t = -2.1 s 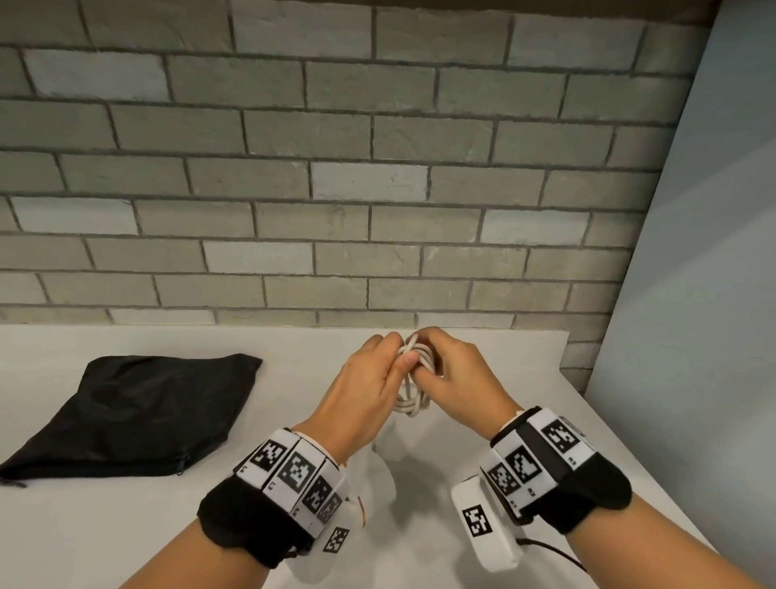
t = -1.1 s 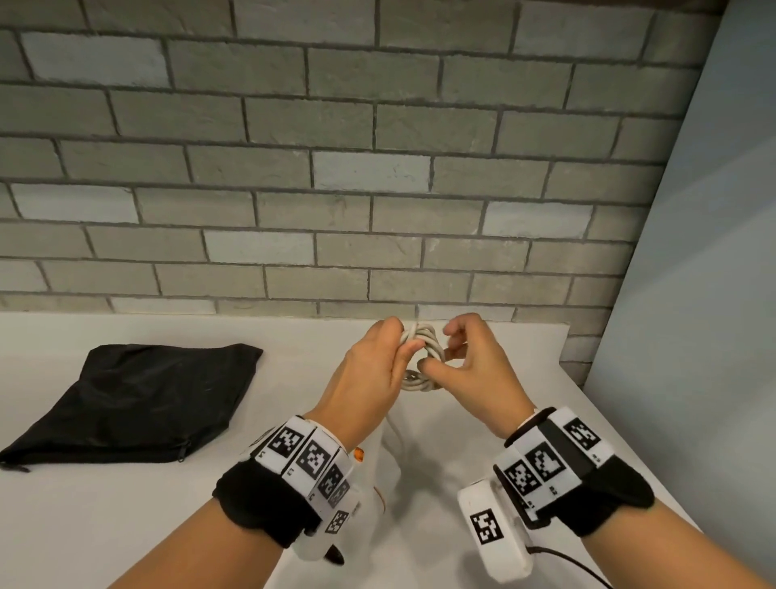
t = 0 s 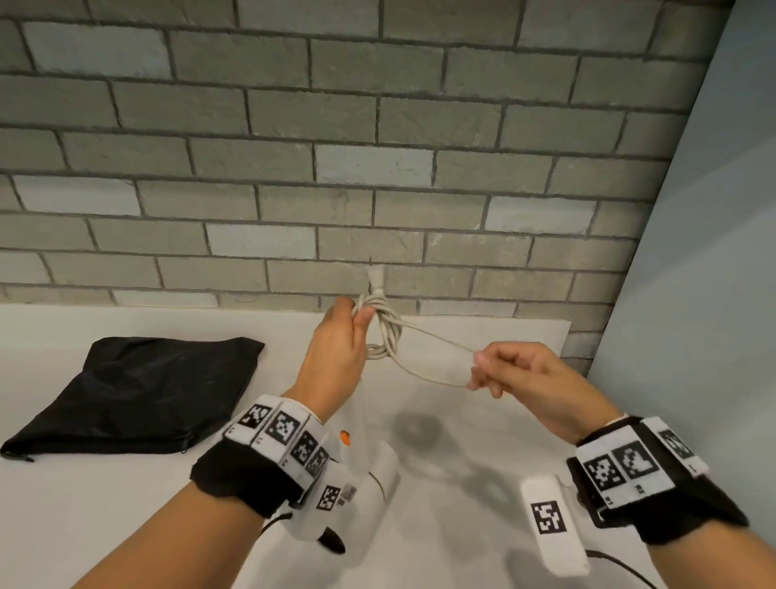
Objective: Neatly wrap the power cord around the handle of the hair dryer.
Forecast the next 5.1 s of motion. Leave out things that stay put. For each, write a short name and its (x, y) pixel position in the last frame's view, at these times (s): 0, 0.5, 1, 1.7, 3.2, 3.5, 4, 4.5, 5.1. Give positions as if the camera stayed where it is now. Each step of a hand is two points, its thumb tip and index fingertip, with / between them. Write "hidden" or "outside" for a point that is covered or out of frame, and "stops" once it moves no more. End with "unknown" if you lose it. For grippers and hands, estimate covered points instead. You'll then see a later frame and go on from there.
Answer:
white hair dryer: (366, 468) (364, 459) (371, 455) (387, 461) (384, 466) (382, 460) (379, 458) (387, 455) (394, 462)
white power cord with plug: (382, 325) (376, 323) (383, 326) (410, 331) (406, 321) (409, 321) (399, 326) (411, 321) (420, 327)
left hand: (371, 305)/(364, 321) (357, 291)/(366, 304) (364, 296)/(372, 321) (390, 307)/(405, 333) (390, 306)/(389, 312) (392, 309)/(393, 314) (379, 306)/(382, 307) (396, 301)/(411, 314) (403, 303)/(417, 320)
right hand: (469, 348)/(483, 379) (479, 352)/(467, 370) (445, 364)/(430, 369) (433, 348)/(420, 340) (436, 350)/(426, 352) (456, 337)/(468, 359) (465, 353)/(456, 371) (482, 339)/(475, 353) (447, 392)/(432, 405)

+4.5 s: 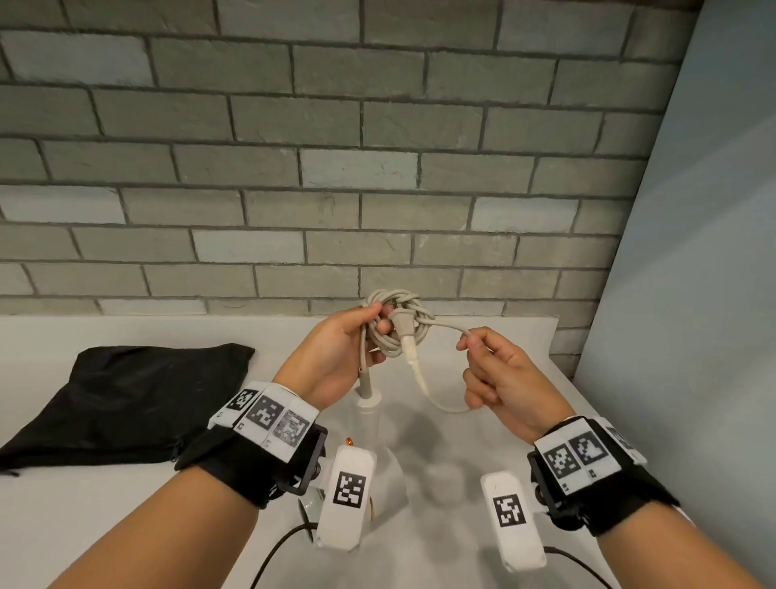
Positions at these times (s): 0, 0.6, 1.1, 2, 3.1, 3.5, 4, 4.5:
white hair dryer: (375, 455) (383, 462) (382, 463) (383, 468) (386, 478) (380, 481) (383, 478) (383, 475)
white power cord with plug: (396, 322) (406, 328) (420, 343) (422, 363) (422, 348) stops
left hand: (381, 303)/(396, 315) (388, 304)/(402, 321) (407, 307)/(423, 342) (417, 323)/(416, 356) (431, 338)/(412, 347) (419, 332)/(404, 343) (418, 329)/(401, 343) (409, 327)/(401, 349)
right hand: (467, 337)/(460, 352) (433, 391)/(419, 404) (408, 377)/(413, 392) (422, 354)/(426, 326) (432, 371)/(436, 366) (435, 335)/(428, 342) (465, 306)/(453, 322) (447, 327)/(434, 323)

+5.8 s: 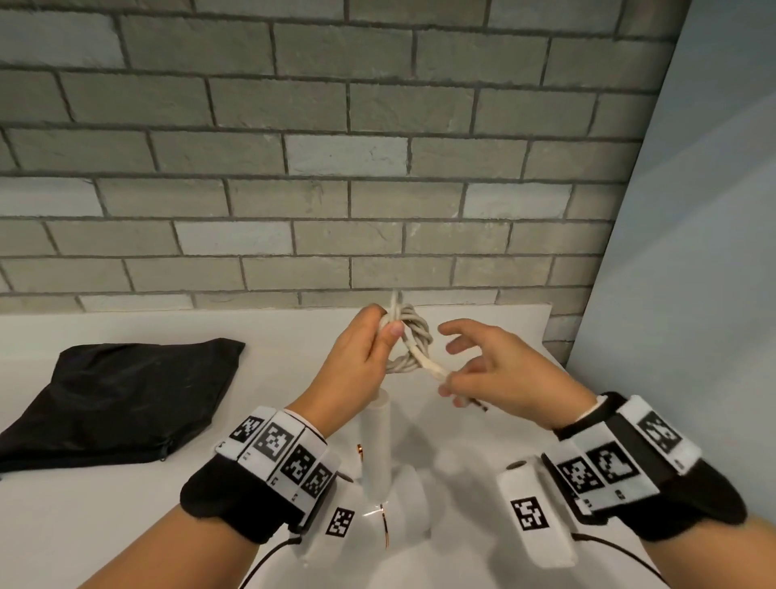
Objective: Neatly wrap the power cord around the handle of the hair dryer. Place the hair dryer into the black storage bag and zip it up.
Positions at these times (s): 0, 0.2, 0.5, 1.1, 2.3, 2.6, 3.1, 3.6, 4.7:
white hair dryer: (383, 480) (372, 471) (378, 471) (384, 477) (377, 451) (402, 477) (376, 485) stops
white power cord with plug: (409, 339) (393, 336) (389, 332) (393, 339) (279, 425) (302, 479) (289, 485) stops
black zippered storage bag: (129, 403) (129, 403) (129, 403) (129, 403) (129, 403) (129, 403) (129, 403) (149, 434) (183, 437)
left hand: (401, 318)/(388, 340) (382, 310)/(370, 336) (369, 307)/(376, 335) (375, 311)/(389, 327) (267, 407)/(277, 422) (292, 464)/(290, 481) (199, 426)/(194, 407) (240, 440)/(241, 429) (104, 475)/(107, 415)
right hand: (443, 378)/(428, 333) (491, 343)/(461, 331) (453, 392)/(432, 369) (416, 367)/(410, 354) (356, 473)/(356, 428) (381, 483)/(372, 467) (370, 419)/(359, 376) (277, 451)/(270, 416) (319, 525)/(277, 446)

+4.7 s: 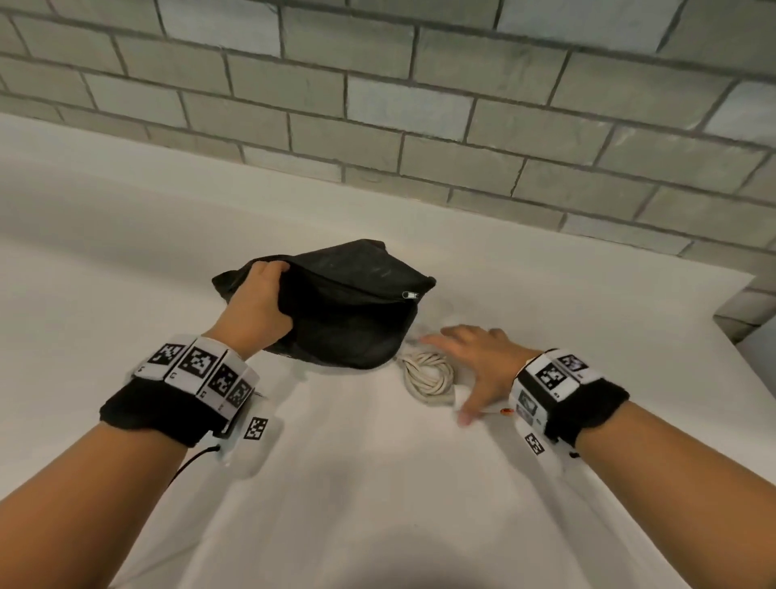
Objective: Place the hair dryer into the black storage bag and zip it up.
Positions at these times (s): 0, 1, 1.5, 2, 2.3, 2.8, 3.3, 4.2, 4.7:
white hair dryer: (491, 401) (433, 379) (428, 351) hidden hidden hidden hidden hidden hidden
white power cord with plug: (427, 375) (402, 235) (360, 325) (370, 332) (381, 350) hidden hidden hidden hidden
black zippered storage bag: (339, 304) (356, 323) (405, 344) (442, 329) (448, 338) (442, 357) (456, 353) (486, 360) (472, 360)
left hand: (285, 317)/(287, 265) (337, 332)/(367, 280) (351, 343)/(379, 266) (335, 330)/(379, 280) (360, 370)/(392, 308) (368, 382)/(351, 393) (496, 421)/(485, 416) (509, 427)/(500, 434) (330, 410)/(311, 414)
right hand: (461, 421)/(423, 338) (402, 329)/(396, 283) (394, 349)/(364, 328) (386, 335)/(370, 311) (392, 365)/(394, 329) (541, 343)/(558, 359) (560, 411)/(547, 409) (567, 431)/(547, 415) (576, 434)/(570, 433)

